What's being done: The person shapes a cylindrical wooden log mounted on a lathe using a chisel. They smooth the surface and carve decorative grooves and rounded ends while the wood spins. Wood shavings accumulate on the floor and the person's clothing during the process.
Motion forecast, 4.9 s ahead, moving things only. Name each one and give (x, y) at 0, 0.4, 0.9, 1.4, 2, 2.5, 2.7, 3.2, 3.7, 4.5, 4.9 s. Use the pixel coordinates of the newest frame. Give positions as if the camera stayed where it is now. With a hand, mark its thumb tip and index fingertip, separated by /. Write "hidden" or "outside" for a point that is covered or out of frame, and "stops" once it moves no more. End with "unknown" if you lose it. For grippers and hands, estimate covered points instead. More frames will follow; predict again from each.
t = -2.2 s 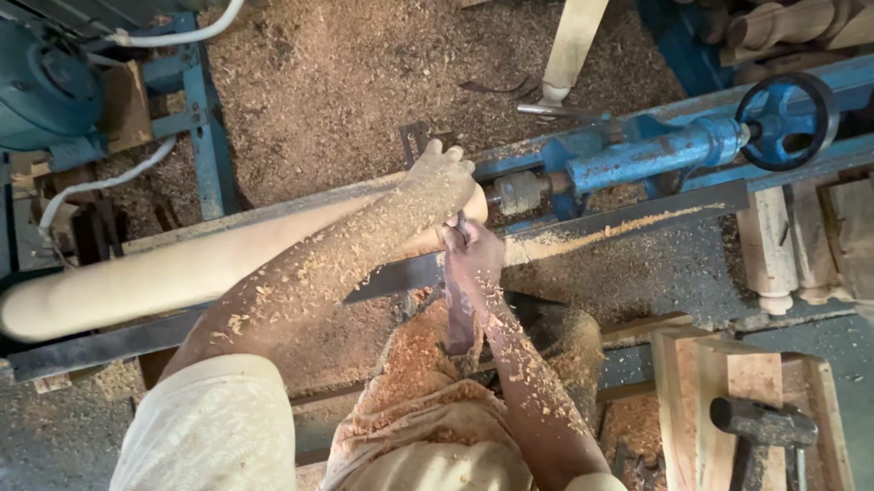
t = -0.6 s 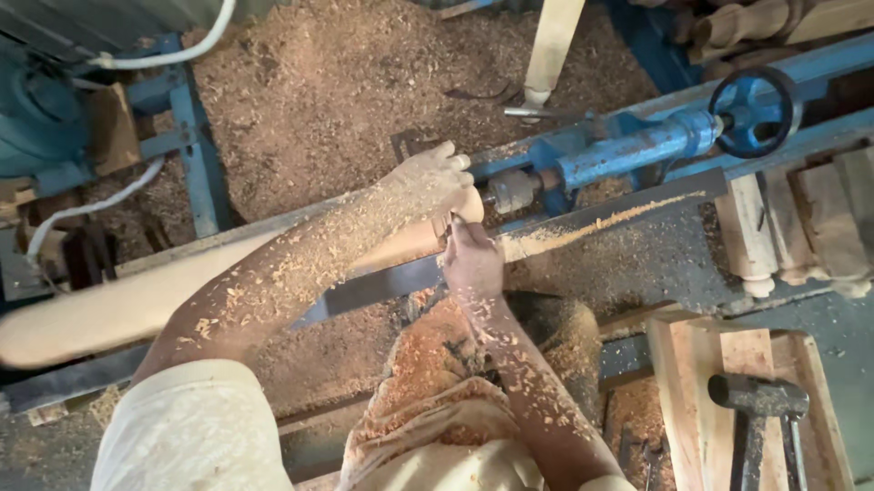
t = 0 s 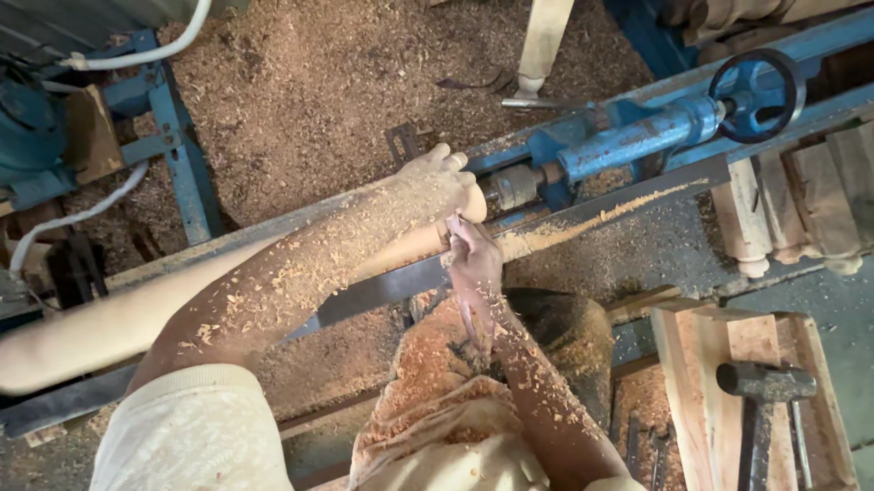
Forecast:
flat steel chisel with red end: (464, 280) (479, 278) (446, 272) (442, 269) (455, 261) (457, 241) (462, 256) (452, 244) (475, 263) (479, 261) (483, 259)
left hand: (454, 210)/(450, 208) (460, 219)/(457, 197) (461, 200)/(452, 197) (466, 197)/(458, 194) (448, 191)/(441, 184) (456, 192)/(440, 168) (439, 185)/(436, 163) (447, 191)/(448, 168) (463, 190)/(460, 184) (478, 176)/(477, 175) (485, 177)/(482, 178)
right hand: (459, 236)/(454, 214) (465, 228)/(462, 224) (457, 223)/(469, 222) (471, 209)/(479, 211) (461, 223)/(451, 196) (460, 226)/(465, 204) (444, 243)/(452, 207) (453, 238)/(456, 208) (465, 220)/(479, 221) (476, 218)/(484, 231) (485, 215)/(492, 228)

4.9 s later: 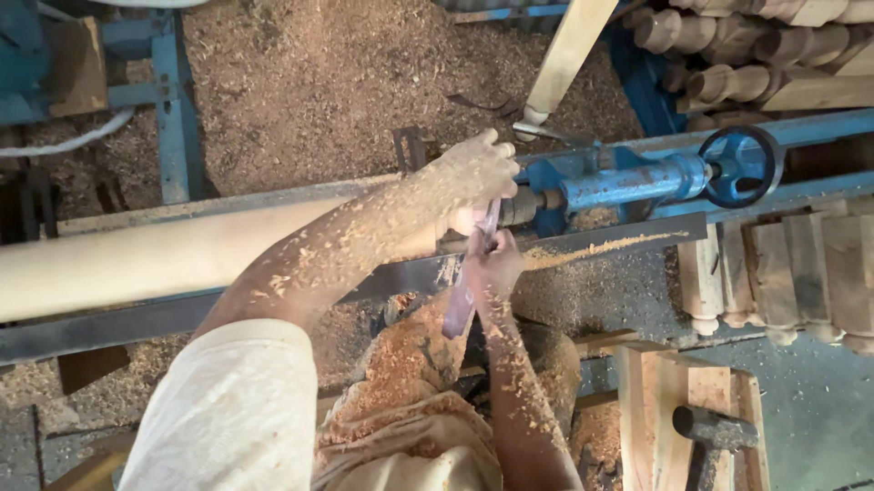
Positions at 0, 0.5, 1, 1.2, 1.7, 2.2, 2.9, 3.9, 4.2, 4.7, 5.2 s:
flat steel chisel with red end: (470, 273) (455, 278) (456, 277) (461, 276) (469, 276) (470, 277) (476, 275) (458, 232) (459, 264) (471, 268) (481, 260)
left hand: (488, 194)/(485, 194) (464, 217)/(462, 207) (474, 199)/(467, 197) (476, 197)/(471, 195) (470, 194)/(476, 190) (482, 191)/(485, 179) (486, 209)/(473, 198) (452, 204)/(469, 171) (465, 189)/(462, 178) (468, 182)/(454, 177) (501, 157)/(490, 153)
right hand: (479, 231)/(484, 244) (458, 239)/(468, 241) (461, 238)/(466, 242) (465, 237)/(470, 253) (470, 234)/(477, 252) (470, 232)/(474, 245) (481, 232)/(488, 211) (445, 242)/(461, 211) (462, 220)/(469, 202) (476, 222)/(476, 201) (485, 224)/(486, 204)

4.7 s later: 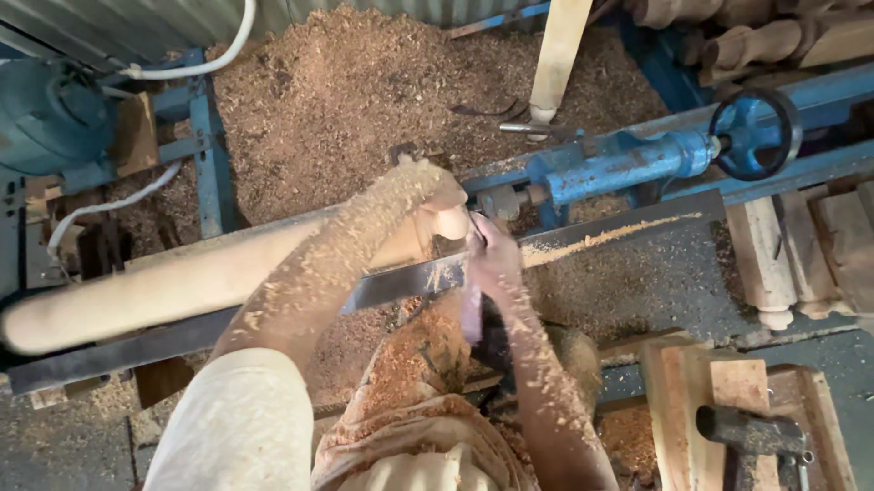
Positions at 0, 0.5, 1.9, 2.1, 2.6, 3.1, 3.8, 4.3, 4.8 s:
flat steel chisel with red end: (474, 278) (483, 267) outside outside outside outside outside outside outside
wide chisel with wooden handle: hidden hidden hidden outside outside (505, 470) outside stops
thin narrow steel chisel: hidden hidden hidden (478, 481) (505, 442) (492, 433) outside stops
left hand: (460, 196)/(450, 193) (487, 167)/(480, 165) (258, 418)/(264, 401) (249, 403)/(254, 388) (181, 373)/(183, 364) (159, 382)/(162, 378) (83, 423)/(95, 406) (103, 397)/(110, 384) (119, 385)/(123, 374)
right hand: (474, 232)/(472, 213) (484, 234)/(483, 214) (536, 475)/(561, 485) (488, 475)/(515, 483) (521, 487)/outside (527, 444)/(551, 452) outside outside outside

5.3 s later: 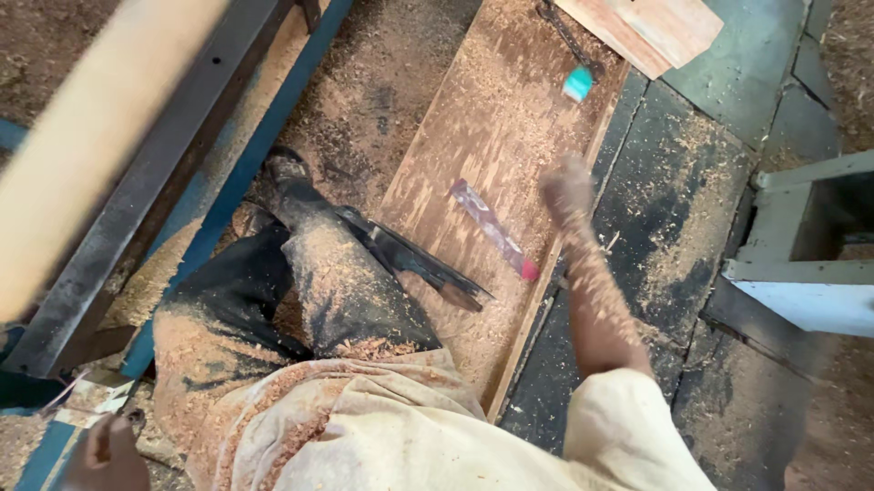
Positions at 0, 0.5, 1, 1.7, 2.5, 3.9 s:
flat steel chisel with red end: (493, 229) (491, 214) (478, 205) stops
long dark turning chisel: (380, 248) (380, 248) (370, 238) (391, 234) (98, 257) (123, 275)
left hand: (127, 408)/(119, 410) (125, 411)/(116, 408) (133, 405)/(125, 398) (212, 318)/(217, 305) (272, 228)/(292, 220) (183, 254)/(181, 223)
right hand: (543, 176)/(551, 168) (470, 221)/(472, 217) (425, 266)/(431, 253) (435, 245)/(444, 238) (330, 258)/(329, 248) (286, 293)/(275, 267)

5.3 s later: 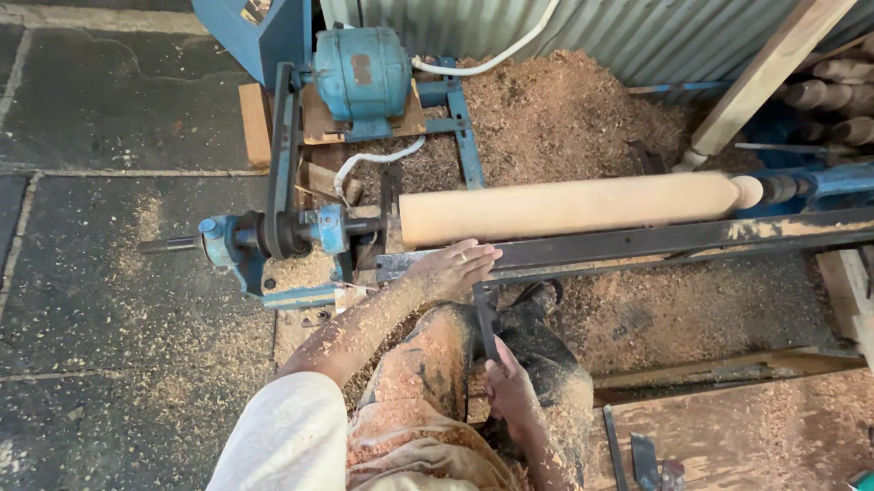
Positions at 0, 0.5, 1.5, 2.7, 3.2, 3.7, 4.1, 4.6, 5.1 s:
long dark turning chisel: (486, 325) (472, 325) (453, 322) (434, 320) (449, 320) (450, 317) (434, 320) (445, 318) (457, 310)
left hand: (473, 281)/(492, 261) (452, 278)/(480, 263) (427, 275)/(453, 256) (426, 280)/(449, 257) (429, 278)/(447, 255) (429, 273)/(447, 254) (429, 275)/(453, 256) (426, 273)/(447, 252) (429, 274)/(443, 251)
right hand: (488, 364)/(490, 335) (477, 366)/(479, 337) (463, 364)/(469, 337) (431, 374)/(443, 351) (461, 364)/(463, 337) (461, 364)/(463, 338) (427, 367)/(437, 343) (450, 364)/(458, 338) (474, 351)/(472, 324)

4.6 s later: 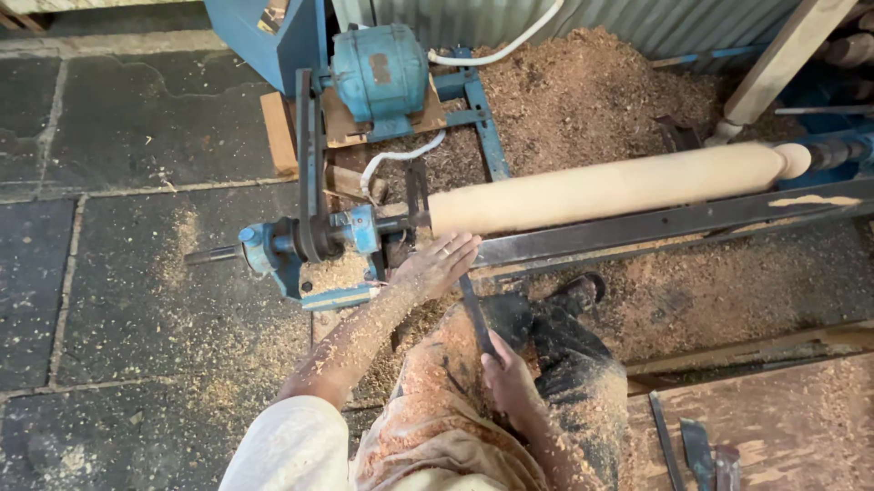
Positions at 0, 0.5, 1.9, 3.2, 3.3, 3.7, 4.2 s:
long dark turning chisel: (475, 314) (488, 304) (487, 307) (491, 313) (493, 310) (500, 305) (483, 312)
left hand: (454, 269)/(473, 247) (456, 270)/(469, 246) (457, 270)/(471, 247) (469, 267)/(490, 245) (469, 265)/(489, 244) (467, 263)/(486, 242) (468, 256)/(491, 238)
right hand: (484, 359)/(490, 333) (508, 345)/(504, 318) (507, 346)/(506, 316) (499, 358)/(502, 329) (503, 356)/(505, 327) (517, 346)/(515, 318) (478, 357)/(489, 331)

